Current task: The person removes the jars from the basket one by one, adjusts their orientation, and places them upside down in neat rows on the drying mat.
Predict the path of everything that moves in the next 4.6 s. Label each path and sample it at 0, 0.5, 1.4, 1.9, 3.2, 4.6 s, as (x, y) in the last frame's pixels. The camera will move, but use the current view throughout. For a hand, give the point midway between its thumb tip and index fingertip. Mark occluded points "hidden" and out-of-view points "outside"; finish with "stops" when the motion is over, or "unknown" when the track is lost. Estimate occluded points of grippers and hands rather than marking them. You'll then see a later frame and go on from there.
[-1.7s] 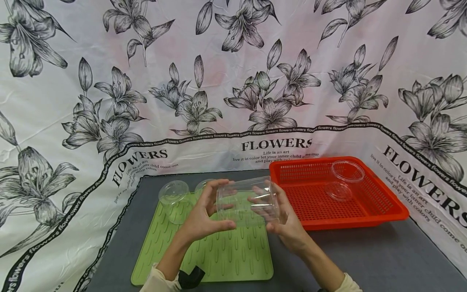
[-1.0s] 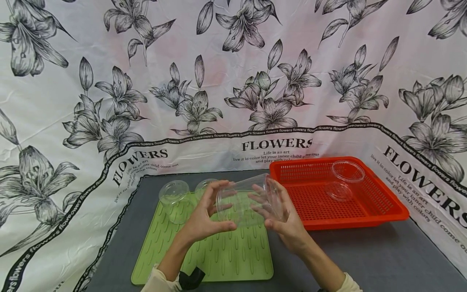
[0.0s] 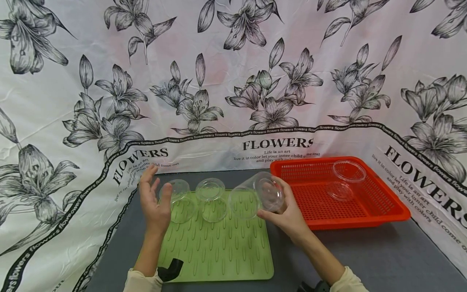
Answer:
clear plastic jar: (256, 196) (255, 198) (252, 197) (250, 198) (246, 198) (246, 198)
left hand: (168, 175) (150, 194) (165, 220) (167, 224) stops
right hand: (268, 193) (261, 194) (256, 191) (254, 192) stops

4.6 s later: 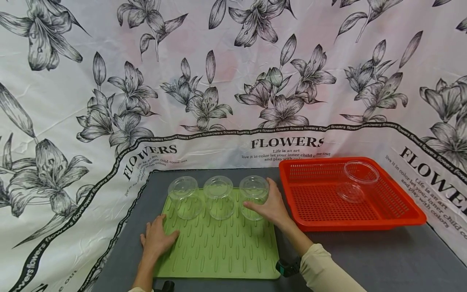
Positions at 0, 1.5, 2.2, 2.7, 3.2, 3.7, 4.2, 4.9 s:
right hand: (260, 188) (278, 169) (312, 165) (335, 163) (353, 165) (365, 167) (368, 171) (366, 172)

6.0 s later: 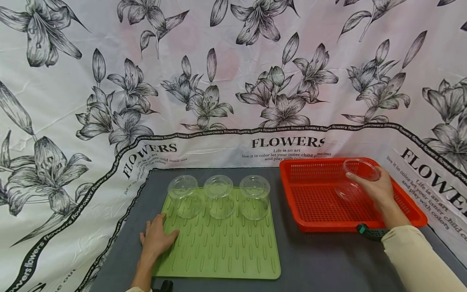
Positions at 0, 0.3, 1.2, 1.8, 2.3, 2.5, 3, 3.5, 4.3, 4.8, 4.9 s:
clear plastic jar: (355, 180) (354, 178) (338, 159) (318, 162) (307, 166) (303, 170) (290, 185) (278, 198) (257, 219) (254, 223) (254, 223)
right hand: (365, 169) (361, 166) (348, 147) (328, 147) (316, 153) (312, 156) (297, 170) (284, 184) (261, 210) (257, 216) (256, 216)

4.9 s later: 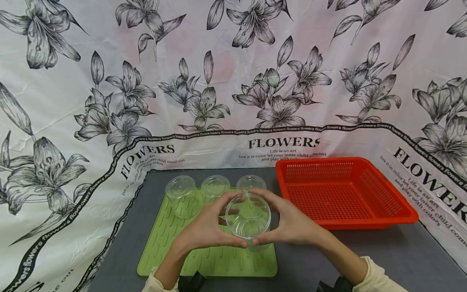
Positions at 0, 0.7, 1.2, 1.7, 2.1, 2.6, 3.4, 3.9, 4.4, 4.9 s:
left hand: (249, 215) (243, 215) (239, 213) (239, 214) (238, 214) (243, 216) (249, 222) (238, 215) (233, 213) (231, 213)
right hand: (252, 214) (257, 215) (262, 219) (260, 224) (259, 225) (258, 228) (261, 226) (268, 223) (269, 219) (267, 212)

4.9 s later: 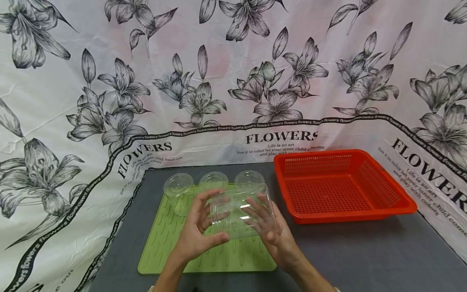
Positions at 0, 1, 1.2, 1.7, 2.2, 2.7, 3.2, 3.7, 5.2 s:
clear plastic jar: (242, 212) (239, 212) (238, 211) (232, 212) (217, 212) (198, 217) (181, 223) (175, 229) (173, 230)
left hand: (227, 210) (184, 196) (163, 197) (158, 205) (163, 219) (163, 221) (163, 221) (160, 223) (163, 217)
right hand: (264, 208) (259, 204) (258, 203) (251, 204) (234, 204) (208, 210) (187, 213) (180, 217) (178, 217)

